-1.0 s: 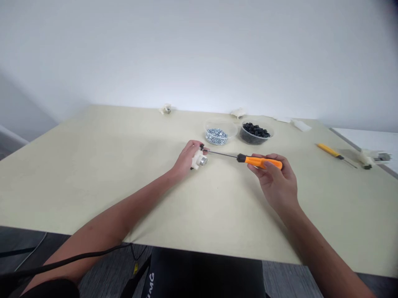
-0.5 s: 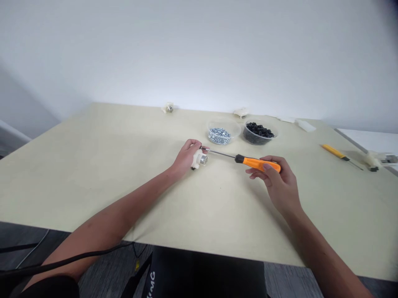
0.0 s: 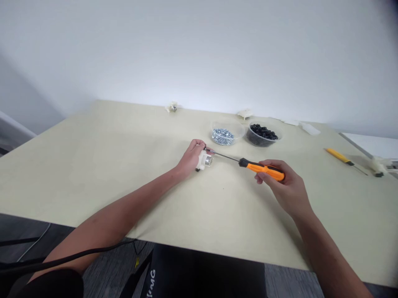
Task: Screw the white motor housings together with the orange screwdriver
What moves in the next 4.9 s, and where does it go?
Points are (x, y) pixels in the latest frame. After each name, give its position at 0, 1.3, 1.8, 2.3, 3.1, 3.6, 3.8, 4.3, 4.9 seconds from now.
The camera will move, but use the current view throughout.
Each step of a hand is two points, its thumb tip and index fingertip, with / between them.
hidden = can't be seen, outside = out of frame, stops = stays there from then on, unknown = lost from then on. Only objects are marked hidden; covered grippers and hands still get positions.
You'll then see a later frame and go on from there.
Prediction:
left hand: (205, 143)/(204, 146) (208, 156)/(207, 147) (211, 162)/(209, 146) (212, 164)/(210, 146) (210, 159)/(209, 148) (211, 162)/(210, 146) stops

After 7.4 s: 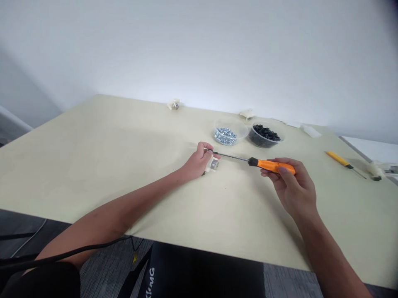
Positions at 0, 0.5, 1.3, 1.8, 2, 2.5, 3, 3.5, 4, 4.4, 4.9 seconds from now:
white motor housing: (211, 164) (209, 165) (214, 165) (216, 167) (218, 167) (224, 169) (224, 166) (219, 162) (215, 162) (212, 155) (207, 159)
small black rubber foot: hidden hidden (210, 148) (213, 151) (213, 152) (211, 152) (214, 147) (220, 142) stops
left hand: (212, 150)/(211, 151) (215, 148)/(210, 152) (213, 152)/(219, 151) (219, 155)/(216, 152) (220, 155)/(220, 155) (225, 171)/(217, 160) (230, 167)/(213, 161) (219, 163)/(216, 154) (213, 156)/(215, 152) (222, 163)/(208, 148) (205, 150)/(216, 150)

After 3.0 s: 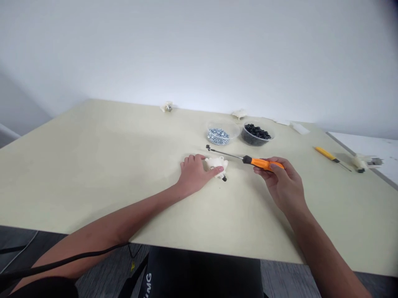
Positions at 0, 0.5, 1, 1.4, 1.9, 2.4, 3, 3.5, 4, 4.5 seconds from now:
orange screwdriver: (253, 161) (258, 160) (255, 160) (256, 161) (256, 160) (252, 162) (251, 162) (250, 162) (250, 162) (285, 176)
white motor housing: (218, 166) (213, 162) (209, 162) (206, 156) (201, 160) (201, 162) (201, 162) (203, 164) (205, 165) (207, 168)
left hand: (222, 167)/(207, 161) (212, 163)/(210, 154) (206, 157)/(209, 153) (215, 163)/(201, 149) (198, 151)/(208, 150) (201, 151)/(208, 154) (201, 151)/(209, 155) (206, 146)/(207, 154) (205, 148)/(204, 150) (206, 152)/(205, 153)
right hand: (270, 162)/(269, 161) (275, 161)/(274, 160) (272, 162)/(271, 161) (271, 161)/(270, 161) (272, 162)/(271, 161) (268, 162)/(267, 161) (268, 163)/(266, 162) (266, 163)/(265, 162) (267, 163)/(265, 162) (316, 158)/(319, 161)

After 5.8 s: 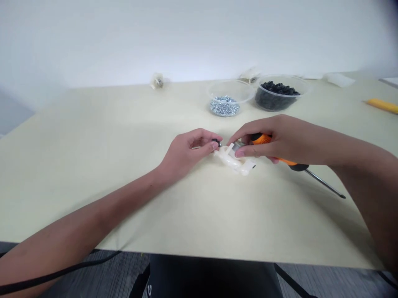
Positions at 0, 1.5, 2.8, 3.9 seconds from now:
small black rubber foot: (216, 142) (217, 151) stops
left hand: (219, 144)/(220, 140) (216, 154)/(215, 152) stops

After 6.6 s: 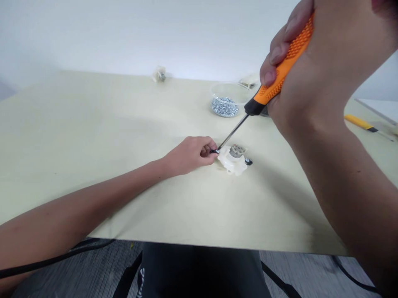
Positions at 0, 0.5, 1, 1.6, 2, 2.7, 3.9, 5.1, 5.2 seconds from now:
orange screwdriver: (266, 93) (265, 93) (268, 91) (303, 86) (305, 84) (306, 86) (302, 89) (276, 104) (275, 104)
white motor housing: (233, 159) (232, 159) (232, 159) (231, 160) (232, 160) (230, 158) (226, 157) (223, 146) (224, 145)
small black rubber foot: (213, 151) (212, 151) (212, 152) (212, 151) (213, 150) (212, 145) (210, 143) (209, 132) (210, 131)
left hand: (216, 156)/(215, 154) (215, 156)/(214, 153) (213, 157)/(212, 155) (213, 156)/(212, 154) (215, 155)/(213, 152) (215, 151)/(212, 147) (212, 149)/(210, 147) (214, 138)/(210, 143) (214, 137)/(210, 141)
right hand: (274, 29)/(232, 63) outside outside (338, 28)/(352, 21) unknown

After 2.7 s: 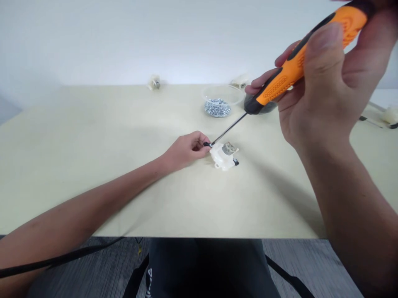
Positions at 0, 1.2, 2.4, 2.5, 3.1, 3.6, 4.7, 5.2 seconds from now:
orange screwdriver: (274, 86) (271, 89) (261, 102) (261, 102) (258, 107) (260, 106) (237, 123) (224, 138)
white motor housing: (224, 155) (220, 155) (217, 145) (218, 144) (213, 141) (215, 140) (181, 130) (176, 120)
small black rubber foot: (206, 144) (204, 143) (203, 132) (203, 131) (200, 128) (201, 127) (171, 112) (179, 102)
left hand: (210, 150)/(207, 146) (207, 148)/(205, 146) (208, 138)/(204, 143) (207, 137)/(204, 141) (205, 133)/(205, 131) (205, 132)/(205, 133) (174, 115)/(185, 117) (181, 110)/(183, 107)
right hand: (331, 28)/outside (301, 54)/(330, 27) (286, 74)/(289, 77) (285, 77)/(289, 80) (285, 85)/(288, 90) (290, 78)/(293, 87) (252, 124)/(242, 127) (230, 144)/(226, 136)

